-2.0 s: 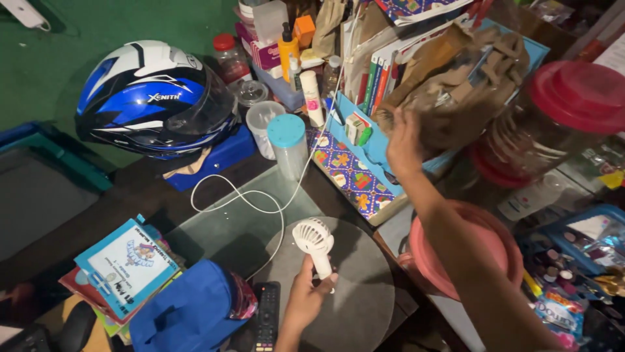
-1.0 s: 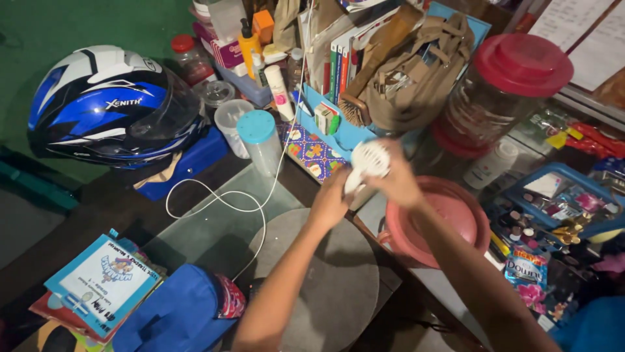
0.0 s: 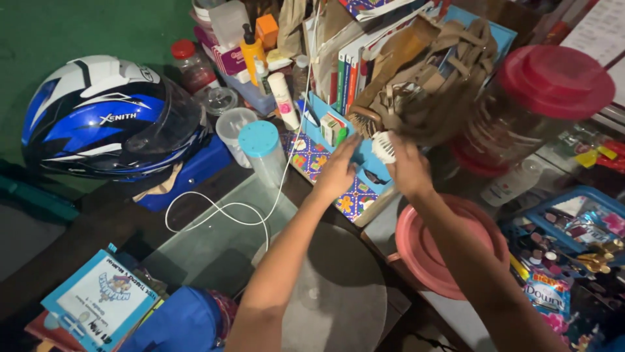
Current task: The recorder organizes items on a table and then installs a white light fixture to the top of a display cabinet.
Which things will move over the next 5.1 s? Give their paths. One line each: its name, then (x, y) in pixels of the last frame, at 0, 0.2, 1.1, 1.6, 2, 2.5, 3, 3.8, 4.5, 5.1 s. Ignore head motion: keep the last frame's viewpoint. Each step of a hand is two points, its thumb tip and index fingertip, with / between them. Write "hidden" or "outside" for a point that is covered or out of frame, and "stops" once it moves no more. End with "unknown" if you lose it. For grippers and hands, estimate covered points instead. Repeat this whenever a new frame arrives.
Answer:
white handheld fan: (385, 148) (385, 139) (387, 135) (360, 153) stops
blue lunch bag: (184, 323) (184, 323) (184, 323) (184, 323) (184, 323) (202, 296) (300, 279) (281, 317) stops
black remote control: outside outside outside outside outside outside outside (231, 308) (322, 188) (301, 212)
left hand: (352, 165)/(358, 135) (354, 157)/(354, 126) (352, 151)/(368, 111) (283, 242)/(271, 216) outside outside outside/(234, 350) (252, 283)/(218, 269) (328, 190)/(315, 187) (296, 237)/(283, 226)
right hand: (390, 162)/(393, 131) (387, 154)/(395, 118) (389, 154)/(396, 130) (297, 232)/(293, 212) (185, 309)/(194, 298) (217, 296)/(218, 286) (328, 301)/(330, 294) (264, 334)/(266, 287) (336, 212)/(333, 192) (299, 234)/(293, 207)

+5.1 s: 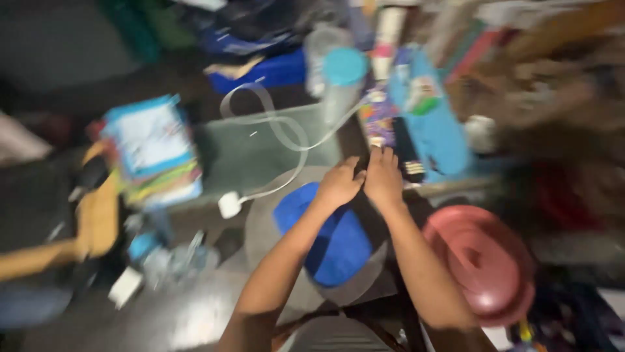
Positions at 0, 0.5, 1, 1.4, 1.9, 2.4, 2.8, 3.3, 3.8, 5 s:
white charger with cable: (264, 161) (230, 209) (272, 158) (245, 156) (248, 165) (218, 118) (24, 55) (120, 145) (70, 127) (150, 102)
left hand: (362, 176)/(354, 161) (167, 247)/(152, 224) (99, 238)/(96, 217) (173, 178)/(180, 163) (247, 127)/(261, 141) (107, 23)/(157, 55) outside (25, 24)/(94, 58) outside/(32, 30) outside
right hand: (364, 175)/(374, 149) (220, 209)/(206, 189) (225, 224)/(221, 199) (213, 177)/(218, 157) (235, 204)/(226, 180) (256, 157)/(261, 137) (336, 171)/(345, 172) (206, 157)/(209, 107) (209, 184)/(221, 166) (305, 129)/(311, 120)

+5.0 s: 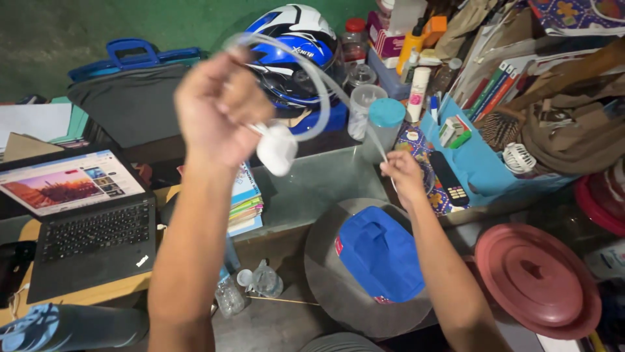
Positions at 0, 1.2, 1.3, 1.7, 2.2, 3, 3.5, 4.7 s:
blue lunch bag: (381, 254) (381, 254) (381, 254) (381, 254) (381, 254) (381, 254) (388, 270) (418, 265)
white charger with cable: (279, 145) (369, 165) (382, 160) (384, 186) (385, 208) (384, 201) stops
left hand: (219, 54)/(234, 67) (379, 113)/(377, 135) (399, 142)/(398, 155) (400, 233)/(391, 219) (383, 238)/(380, 232) (367, 212)/(374, 207) (350, 243)/(348, 242) outside/(141, 343)
right hand: (382, 165)/(387, 157) (411, 154)/(412, 154) (411, 159)/(408, 156) (390, 181)/(387, 176) (399, 190)/(395, 184) (391, 195)/(392, 177) (402, 247)/(406, 248) (236, 310)/(233, 295)

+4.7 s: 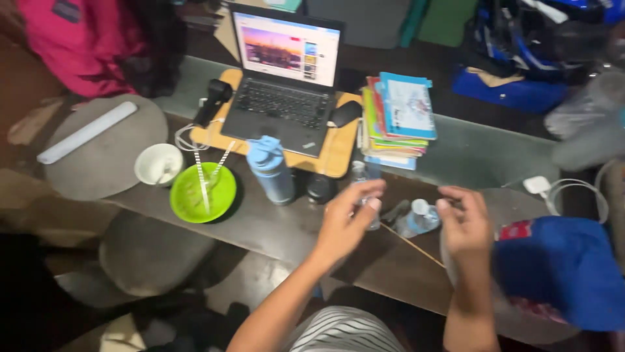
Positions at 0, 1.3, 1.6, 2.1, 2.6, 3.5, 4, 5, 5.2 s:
light blue water tumbler: (270, 170) (401, 254) (404, 254) (419, 274) stops
white LED light bar: (88, 132) (88, 132) (88, 132) (88, 132) (88, 132) (88, 132) (88, 132) (88, 132) (98, 122)
small pink wrapper: hidden (78, 102) (78, 102) (78, 102) (78, 102) (78, 102) (82, 107) (127, 75) hidden
left hand: (375, 203)/(378, 182) (397, 278)/(395, 229) (394, 281)/(399, 227) (288, 245)/(297, 182) (184, 142)/(182, 116) (86, 170)/(58, 170) (101, 185)/(74, 187) (83, 181)/(61, 183) (73, 145)/(49, 134)
right hand: (445, 202)/(448, 189) (389, 273)/(388, 222) (388, 269)/(402, 214) (265, 207)/(278, 168) (206, 160)/(214, 134) (156, 90)/(161, 84) (93, 115)/(89, 109) (119, 80)/(123, 76) (139, 105)/(136, 95)

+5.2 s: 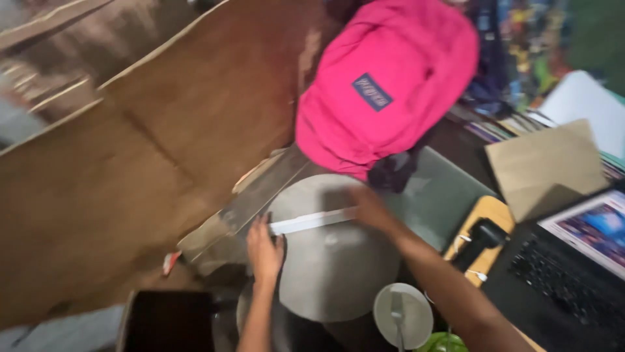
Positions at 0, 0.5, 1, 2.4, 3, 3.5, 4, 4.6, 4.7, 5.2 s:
white LED light bar: (312, 221) (347, 228) (536, 324) hidden hidden hidden hidden hidden hidden hidden
left hand: (277, 235)/(261, 217) (305, 235)/(297, 227) (434, 266)/(420, 228) unknown
right hand: (350, 204)/(350, 191) (397, 234)/(398, 224) outside unknown

